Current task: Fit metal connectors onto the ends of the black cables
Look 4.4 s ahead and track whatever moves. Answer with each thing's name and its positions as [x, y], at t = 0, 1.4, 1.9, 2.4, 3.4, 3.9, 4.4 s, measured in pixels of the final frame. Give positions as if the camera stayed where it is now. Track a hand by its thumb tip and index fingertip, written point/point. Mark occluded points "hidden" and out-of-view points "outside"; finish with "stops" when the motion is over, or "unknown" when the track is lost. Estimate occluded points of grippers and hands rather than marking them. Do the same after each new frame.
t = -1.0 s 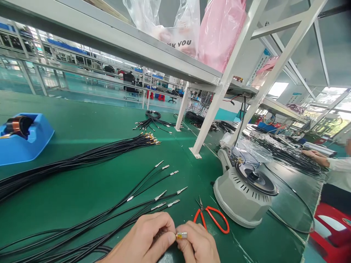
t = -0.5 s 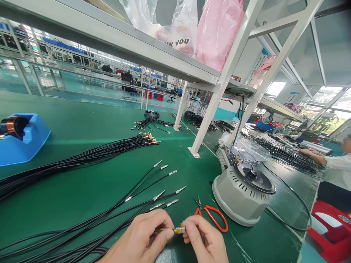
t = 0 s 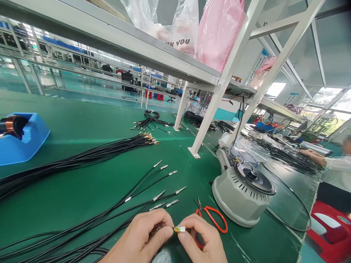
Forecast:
black cable with metal connector: [175, 229] [176, 233] [179, 234] [177, 236] [178, 238] [179, 240] [179, 247]
left hand: [175, 224]/[168, 243] [174, 230]/[172, 244] [180, 234]/[181, 241] [174, 236]/[173, 252] [176, 237]/[175, 258] [179, 240]/[179, 255] [181, 243]/outside

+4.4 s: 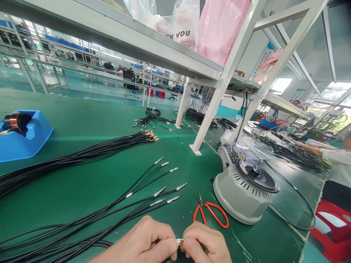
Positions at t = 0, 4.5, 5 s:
right hand: [183, 239]/[180, 258] [235, 167]/[239, 159] [233, 160]/[233, 159]

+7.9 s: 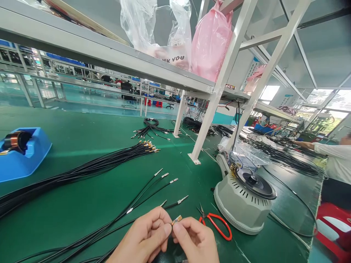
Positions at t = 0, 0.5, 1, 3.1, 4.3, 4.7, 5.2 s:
black cable with metal connector: [173, 223] [173, 224] [172, 222] [172, 224] [172, 233] [173, 242] [177, 237]
piece of amber tape: [174, 224] [174, 224] hidden hidden [173, 233] [174, 238] [176, 235]
left hand: [176, 220]/[171, 234] [177, 219]/[171, 234] [177, 216]/[170, 231] [177, 218]/[170, 233] [168, 232]/[166, 239] [163, 244]/[165, 249] [185, 244]/[181, 244]

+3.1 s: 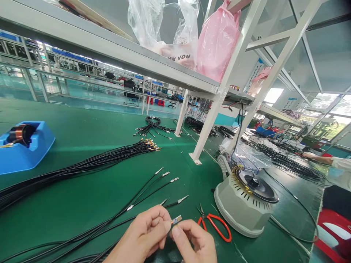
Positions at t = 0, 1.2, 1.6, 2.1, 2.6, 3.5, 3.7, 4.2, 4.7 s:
black cable with metal connector: [172, 223] [172, 232] [173, 241] [177, 236] [180, 237] [173, 233] [173, 232] [177, 241] [177, 244]
piece of amber tape: hidden [173, 232] [174, 237] [176, 233] [180, 237] [179, 232] [179, 231] [178, 241] hidden
left hand: [177, 217]/[170, 231] [169, 231]/[166, 237] [163, 243]/[165, 248] [185, 243]/[181, 243] [182, 237]/[176, 249] [171, 237]/[159, 261] [172, 231]/[163, 257] [177, 237]/outside [179, 243]/outside

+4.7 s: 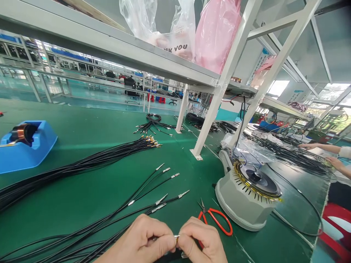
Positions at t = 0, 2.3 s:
black cable with metal connector: [150, 213] [165, 219]
left hand: [178, 237]/outside [171, 219]/[159, 234]
right hand: [178, 235]/[175, 252] [291, 197]/[286, 203]

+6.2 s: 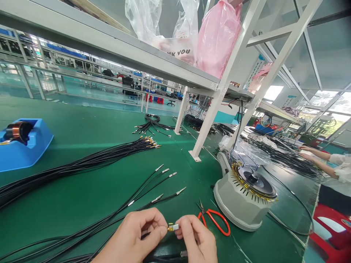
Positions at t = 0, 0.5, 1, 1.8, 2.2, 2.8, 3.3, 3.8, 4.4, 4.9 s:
black cable with metal connector: [169, 229] [173, 229] [172, 233] [161, 231] [170, 234] [170, 237] [171, 243] [172, 241] [173, 240] [165, 245]
piece of amber tape: [171, 227] [172, 227] [173, 233] [172, 228] [173, 233] [173, 237] hidden hidden hidden hidden
left hand: [170, 225]/[163, 240] [177, 231]/[173, 236] [167, 240]/[174, 251] [160, 235]/[149, 252] [171, 234]/[164, 258] [174, 236]/[165, 260] [174, 245]/outside [173, 240]/[170, 262] [179, 239]/outside [157, 201]/[156, 210]

